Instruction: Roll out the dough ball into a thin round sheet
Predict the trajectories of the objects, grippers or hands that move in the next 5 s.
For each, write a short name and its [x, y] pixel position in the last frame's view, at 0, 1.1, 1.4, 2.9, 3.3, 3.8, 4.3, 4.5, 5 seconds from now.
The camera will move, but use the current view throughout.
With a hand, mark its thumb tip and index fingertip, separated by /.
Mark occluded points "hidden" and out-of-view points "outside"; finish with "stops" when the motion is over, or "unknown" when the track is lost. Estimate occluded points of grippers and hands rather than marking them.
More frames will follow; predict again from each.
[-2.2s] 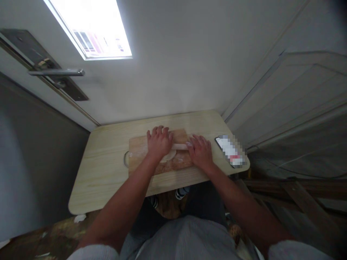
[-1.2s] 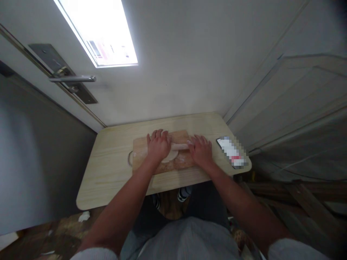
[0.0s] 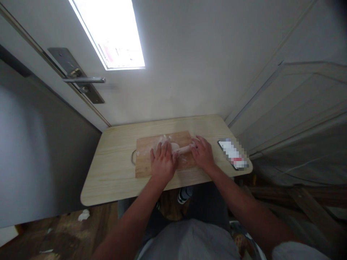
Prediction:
wooden rolling pin: [181, 151] [178, 147] [178, 149] [174, 148] [174, 149] [173, 146] [177, 152] [176, 149] [174, 146]
left hand: [176, 154]/[173, 143] [175, 148]/[170, 139] [176, 158]/[172, 144] [165, 142]/[163, 137] [166, 143]/[163, 137] [165, 139]/[163, 135] [168, 148]/[166, 142] [167, 143]/[165, 138] [167, 138]/[165, 134]
right hand: [191, 146]/[192, 139] [187, 140]/[186, 139] [186, 151]/[189, 145] [181, 144]/[184, 137] [183, 148]/[186, 139] [181, 141]/[183, 134] [185, 154]/[189, 142] [184, 149]/[188, 139] [182, 142]/[184, 137]

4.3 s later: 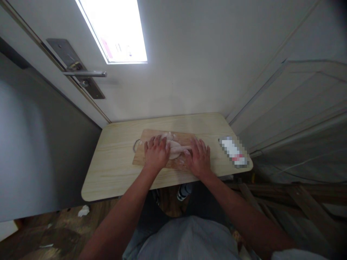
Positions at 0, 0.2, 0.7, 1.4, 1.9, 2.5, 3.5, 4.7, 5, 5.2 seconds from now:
left hand: [169, 145]/[167, 139] [168, 140]/[166, 135] [169, 136]/[166, 132] [170, 147]/[167, 143] [170, 136]/[167, 135] [174, 134]/[173, 131] [174, 134]/[172, 131] [175, 135]/[173, 132] [176, 141]/[174, 135] [176, 138]/[174, 134]
right hand: [187, 152]/[190, 140] [185, 146]/[189, 136] [183, 140]/[185, 135] [189, 149]/[189, 144] [192, 152]/[193, 146] [192, 143]/[193, 139] [193, 144]/[193, 137] stops

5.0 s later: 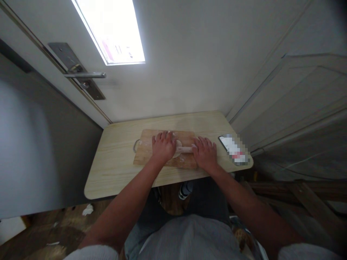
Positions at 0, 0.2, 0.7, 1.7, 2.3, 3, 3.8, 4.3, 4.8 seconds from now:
wooden rolling pin: [183, 149] [183, 147] [182, 142] [183, 145] [185, 150] [184, 145] [183, 141] [183, 142] [185, 149]
left hand: [176, 139]/[173, 133] [176, 137]/[173, 132] [175, 128]/[173, 125] [176, 133]/[174, 129] [180, 147]/[175, 136] [178, 136]/[175, 131] [176, 129]/[174, 126] [176, 129]/[174, 127] [180, 143]/[177, 136]
right hand: [194, 146]/[194, 139] [193, 144]/[194, 137] [193, 135]/[193, 128] [194, 140]/[194, 133] [196, 148]/[197, 140] [193, 139]/[194, 133] [192, 133]/[193, 127] [193, 134]/[193, 128] [195, 146]/[196, 139]

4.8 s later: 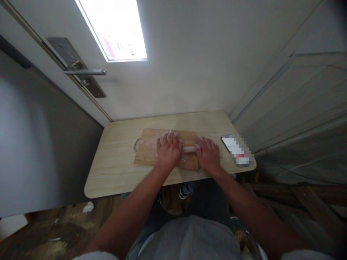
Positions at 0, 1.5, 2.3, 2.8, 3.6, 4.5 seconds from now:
wooden rolling pin: [187, 149] [183, 137] [189, 145] [187, 149] [185, 145] [182, 143]
left hand: [182, 144]/[178, 136] [175, 125]/[173, 124] [186, 142]/[182, 137] [182, 154]/[175, 140] [177, 136]/[175, 133] [174, 135]/[173, 131]
right hand: [197, 147]/[198, 139] [191, 127]/[192, 120] [197, 140]/[197, 135] [198, 153]/[199, 146] [195, 149]/[197, 145] [191, 139]/[192, 132]

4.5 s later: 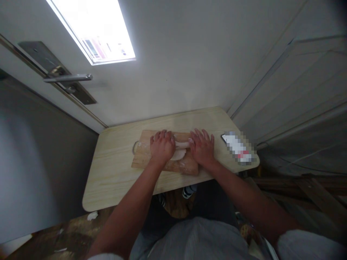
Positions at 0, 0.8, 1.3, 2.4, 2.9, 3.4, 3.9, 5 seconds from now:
wooden rolling pin: [182, 145] [180, 141] [180, 141] [184, 153] [181, 148] [180, 145] [179, 141] [179, 152]
left hand: [172, 138]/[171, 134] [171, 133]/[170, 128] [171, 132]/[170, 127] [176, 152]/[173, 139] [175, 145]/[172, 135] [174, 137]/[173, 130] [173, 133]/[172, 126] [169, 142]/[166, 137]
right hand: [190, 141]/[191, 133] [189, 134]/[189, 127] [189, 133]/[188, 128] [192, 150]/[191, 145] [186, 141]/[185, 134] [186, 134]/[185, 126] [185, 130]/[185, 123] [187, 147]/[188, 141]

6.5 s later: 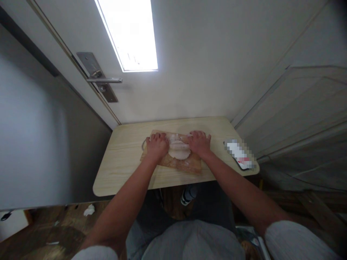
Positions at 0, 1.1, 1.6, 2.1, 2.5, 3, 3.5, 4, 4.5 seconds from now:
left hand: [167, 140]/[165, 137] [176, 137]/[174, 132] [176, 140]/[170, 135] [176, 137]/[172, 135] [174, 135]/[171, 134] [173, 130]/[170, 132] [172, 127]/[169, 130] [173, 130]/[170, 132] [174, 133]/[171, 132]
right hand: [190, 137]/[191, 135] [190, 137]/[190, 134] [187, 137]/[186, 134] [187, 135]/[187, 132] [186, 133]/[186, 130] [185, 129]/[185, 127] [185, 128]/[185, 125] [186, 131]/[186, 126] [187, 134]/[187, 129]

